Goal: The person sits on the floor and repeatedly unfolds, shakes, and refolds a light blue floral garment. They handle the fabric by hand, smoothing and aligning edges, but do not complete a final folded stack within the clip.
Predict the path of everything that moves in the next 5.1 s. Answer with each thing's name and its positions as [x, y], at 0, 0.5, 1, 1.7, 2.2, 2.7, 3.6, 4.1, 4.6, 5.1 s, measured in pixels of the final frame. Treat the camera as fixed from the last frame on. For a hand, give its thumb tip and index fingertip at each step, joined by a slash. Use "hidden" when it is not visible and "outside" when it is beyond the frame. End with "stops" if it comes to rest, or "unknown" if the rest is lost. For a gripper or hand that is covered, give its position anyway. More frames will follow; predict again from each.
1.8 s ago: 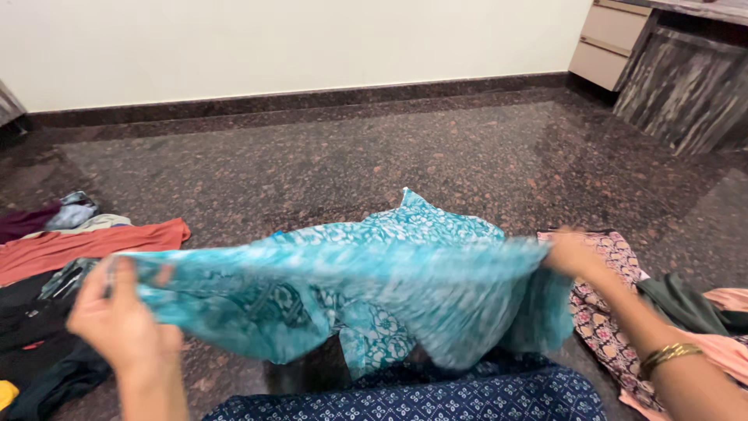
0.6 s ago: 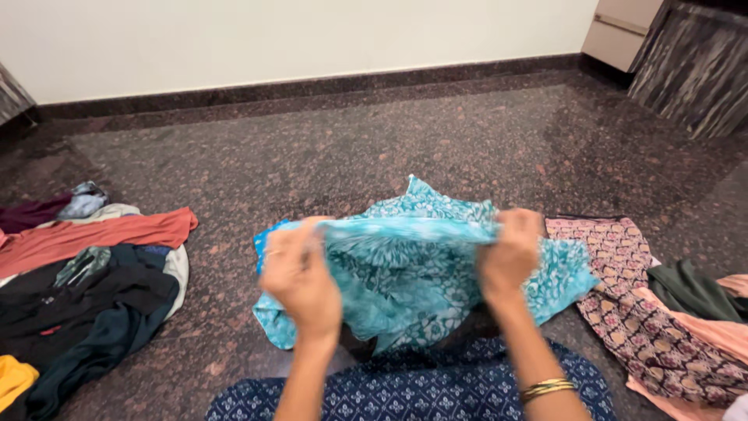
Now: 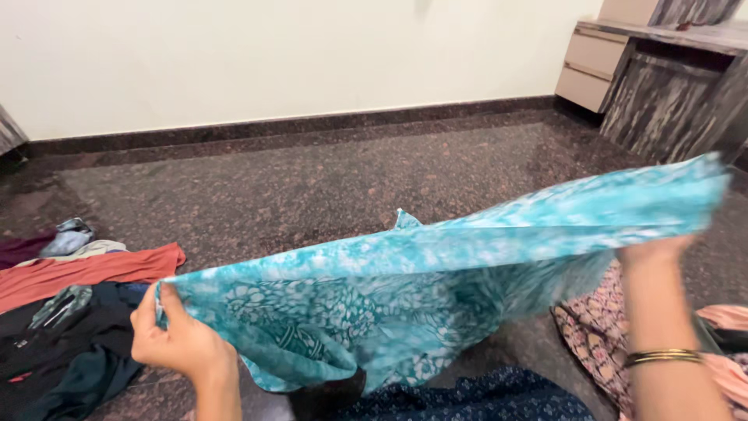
light blue floral garment: [403, 287] [435, 288] [439, 299] [443, 300] [439, 300] [415, 299] [386, 299] [393, 293] [376, 289] [377, 284]
left hand: [171, 285]/[165, 281] [271, 290]/[270, 272] [290, 297]/[290, 280] [266, 280]/[259, 271] [252, 281]/[245, 273] [232, 302]/[234, 286] [234, 259]/[231, 238] [305, 240]/[311, 235] [172, 246]/[174, 244] [230, 278]/[228, 272]
right hand: [643, 184]/[632, 177] [627, 317]/[631, 308] [437, 324]/[438, 306] [468, 344]/[473, 333] [473, 336]/[474, 330] [505, 307]/[506, 303] [430, 271]/[431, 268] [434, 338]/[435, 326] [565, 202]/[562, 191] [559, 323]/[562, 310]

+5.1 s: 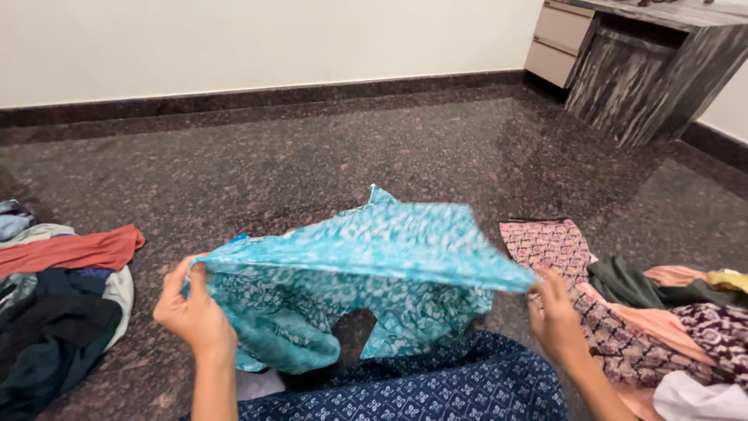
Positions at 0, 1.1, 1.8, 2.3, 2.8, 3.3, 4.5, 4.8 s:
light blue floral garment: [356, 269] [340, 267] [375, 127] [356, 40] [319, 122] [356, 229] [353, 264] [354, 264]
left hand: [205, 267]/[202, 260] [174, 234]/[170, 227] outside outside outside [239, 91]/[227, 81] [365, 294]/[359, 292] [365, 312]/[361, 307]
right hand: [532, 303]/[535, 290] [529, 211]/[534, 203] outside outside outside [582, 144]/[594, 137] [389, 299]/[403, 293] [378, 309]/[392, 301]

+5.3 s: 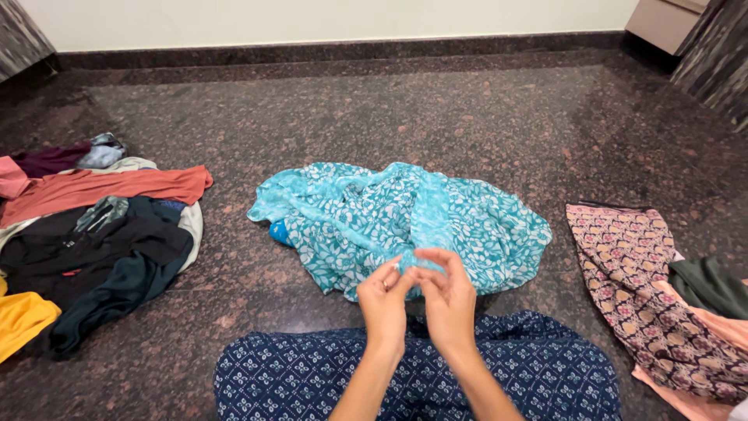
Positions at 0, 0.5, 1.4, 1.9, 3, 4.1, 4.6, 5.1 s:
light blue floral garment: [403, 226] [414, 245] [403, 237] [394, 232] [466, 234] [465, 237] [452, 182] [469, 228]
left hand: [415, 273]/[410, 257] [373, 274]/[377, 266] [273, 294]/[273, 286] [241, 227]/[239, 218] [289, 154]/[296, 142] [286, 152]/[290, 141] [236, 141]/[238, 132] [244, 164]/[244, 156]
right hand: [427, 278]/[428, 254] [375, 352]/[366, 347] [367, 238]/[396, 205] [466, 185]/[465, 183] [472, 252]/[443, 238] [520, 304]/[489, 288] [547, 113]/[556, 111] [431, 259]/[434, 246]

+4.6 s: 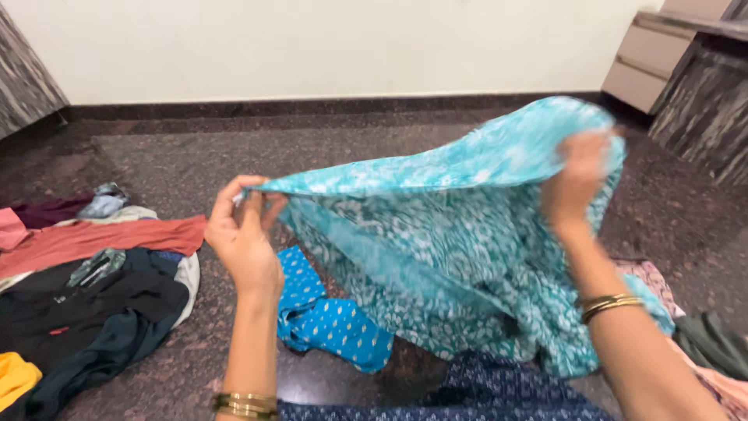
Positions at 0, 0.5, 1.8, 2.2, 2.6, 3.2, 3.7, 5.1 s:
light blue floral garment: [467, 234] [483, 278] [473, 284] [474, 280] [478, 281] [472, 283] [484, 280] [466, 291]
left hand: [260, 193]/[262, 184] [265, 214]/[266, 206] [239, 238]/[240, 232] [240, 240]/[240, 232] [238, 244]/[238, 236] [229, 249]/[230, 240] [227, 255]/[227, 246] [227, 260]/[228, 252]
right hand: [552, 168]/[561, 166] [439, 307]/[443, 294] [423, 293]/[423, 286] [426, 290]/[430, 289] [428, 281]/[426, 278] [411, 304]/[413, 295] [451, 297]/[452, 289] [395, 320]/[396, 314]

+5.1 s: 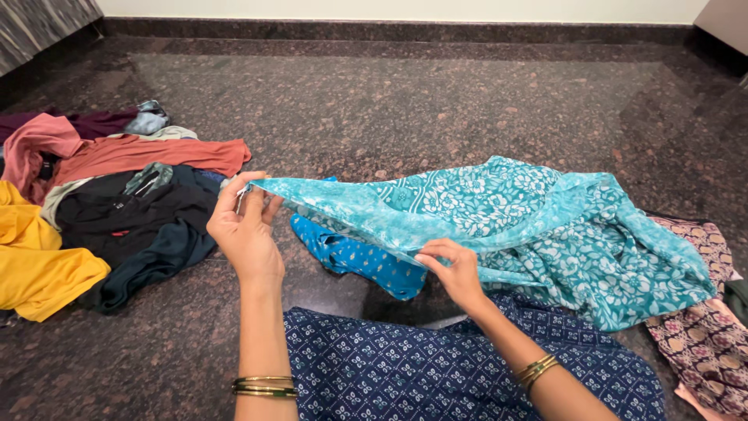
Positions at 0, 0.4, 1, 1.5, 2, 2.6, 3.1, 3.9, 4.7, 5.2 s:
light blue floral garment: [503, 234] [506, 232] [508, 232] [506, 230] [505, 230] [512, 229] [497, 235] [449, 228] [485, 183] [512, 234]
left hand: [257, 183]/[259, 174] [253, 182]/[255, 175] [242, 191]/[241, 182] [244, 188]/[245, 180] [239, 189]/[239, 179] [243, 194]/[243, 185] [223, 166]/[229, 161] [221, 113]/[218, 115] [311, 154]/[311, 148] [394, 183]/[391, 171]
right hand: [422, 258]/[424, 253] [425, 267]/[423, 261] [444, 254]/[444, 250] [442, 238]/[441, 231] [430, 258]/[431, 248] [466, 222]/[467, 207] [440, 212]/[435, 212] [509, 336]/[489, 315] [621, 249]/[678, 209] [419, 230]/[464, 195]

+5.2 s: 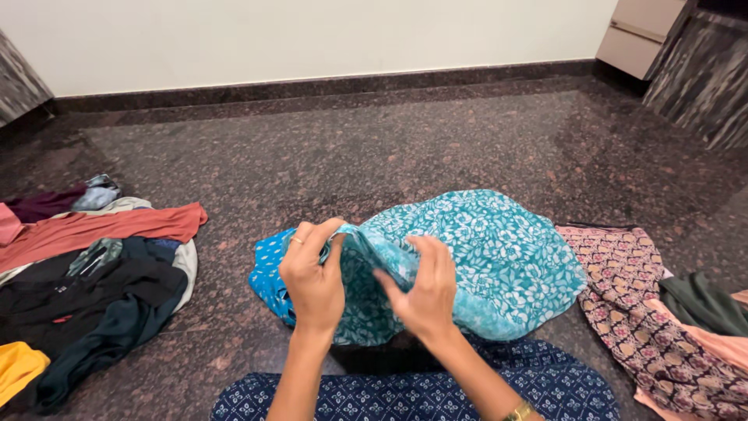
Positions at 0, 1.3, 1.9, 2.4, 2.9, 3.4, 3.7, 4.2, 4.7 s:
light blue floral garment: [456, 267] [477, 270] [466, 281] [460, 283] [461, 276] [464, 284] stops
left hand: [342, 233]/[338, 222] [289, 242]/[283, 234] [295, 276]/[292, 267] [277, 283]/[273, 274] [311, 296]/[310, 288] [300, 314]/[299, 305] [295, 314]/[294, 305] [293, 310]/[291, 303] [290, 307]/[290, 299]

